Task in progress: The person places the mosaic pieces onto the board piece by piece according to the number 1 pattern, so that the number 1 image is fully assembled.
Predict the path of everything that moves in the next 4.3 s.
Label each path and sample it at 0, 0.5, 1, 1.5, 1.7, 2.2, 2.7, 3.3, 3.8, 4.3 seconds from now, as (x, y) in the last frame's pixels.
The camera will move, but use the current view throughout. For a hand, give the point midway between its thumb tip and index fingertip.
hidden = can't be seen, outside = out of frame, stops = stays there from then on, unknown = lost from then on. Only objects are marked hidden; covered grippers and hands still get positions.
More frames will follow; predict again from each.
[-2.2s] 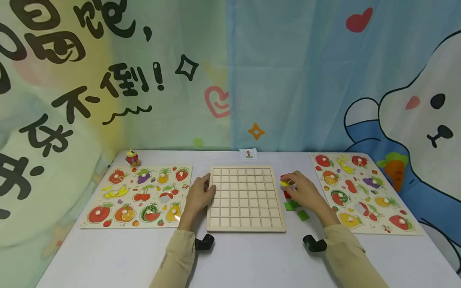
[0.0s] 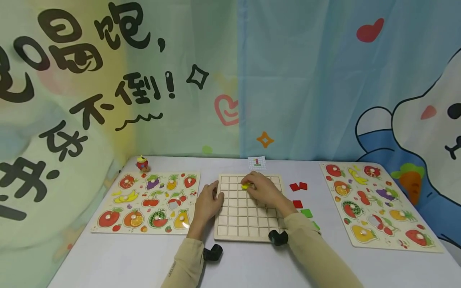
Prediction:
right hand: (249, 185) (246, 185) (246, 185) (249, 184) (255, 183) (273, 184) (289, 187) (298, 198) stops

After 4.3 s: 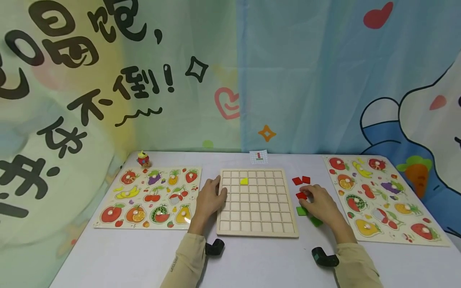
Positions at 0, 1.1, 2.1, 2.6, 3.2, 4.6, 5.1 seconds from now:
red mosaic tile: (301, 195) (305, 195) (283, 180) (268, 180) (260, 180) (256, 182) (256, 182)
right hand: (303, 194) (307, 194) (285, 180) (271, 179) (262, 179) (270, 177) (285, 178)

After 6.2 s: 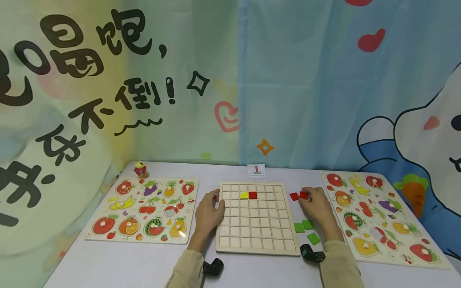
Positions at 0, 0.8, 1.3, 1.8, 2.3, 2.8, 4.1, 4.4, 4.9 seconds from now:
red mosaic tile: (303, 194) (301, 195) (295, 194) (290, 192) (280, 193) (270, 194) (255, 202) stops
right hand: (305, 193) (302, 193) (296, 192) (291, 191) (282, 192) (273, 193) (258, 201) stops

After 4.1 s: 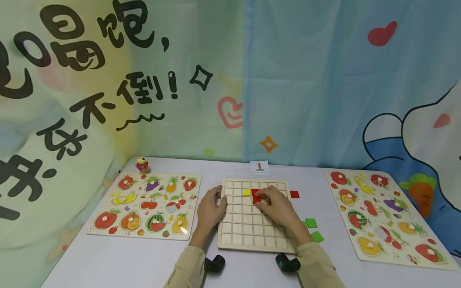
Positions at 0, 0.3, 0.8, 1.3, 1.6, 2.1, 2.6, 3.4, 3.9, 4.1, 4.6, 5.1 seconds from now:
red mosaic tile: (295, 194) (295, 194) (295, 194) (295, 194) (295, 194) (295, 194) (295, 194) (294, 195) (293, 188) (291, 189) (282, 192) (277, 194)
right hand: (261, 198) (260, 199) (261, 199) (266, 196) (274, 191) (289, 188) (297, 190) (300, 194) (298, 188) (296, 189) (288, 192) (282, 194)

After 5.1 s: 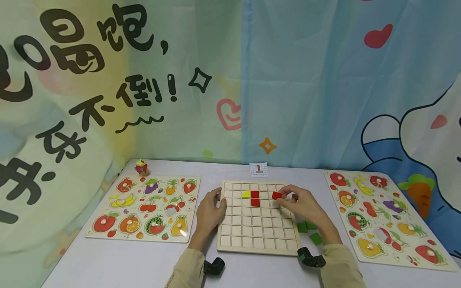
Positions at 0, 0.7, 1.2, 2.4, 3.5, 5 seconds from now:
red mosaic tile: (277, 196) (264, 204) (259, 209) stops
right hand: (282, 196) (269, 204) (265, 208) (262, 210) (267, 206) (312, 227)

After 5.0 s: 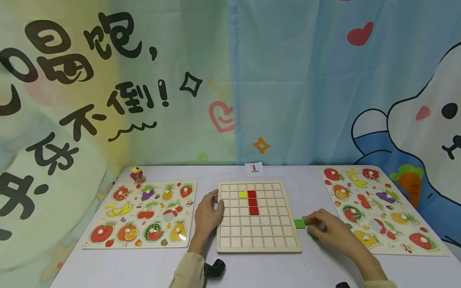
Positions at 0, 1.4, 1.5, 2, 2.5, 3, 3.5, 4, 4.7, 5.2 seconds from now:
green mosaic tile: (314, 234) (311, 232) (309, 231) (297, 227) (287, 227) (281, 225) (275, 222) (267, 222) (255, 221) (250, 221)
right hand: (309, 223) (307, 229) (305, 228) (295, 226) (288, 224) (283, 221) (277, 219) (269, 218) (257, 219) (252, 218)

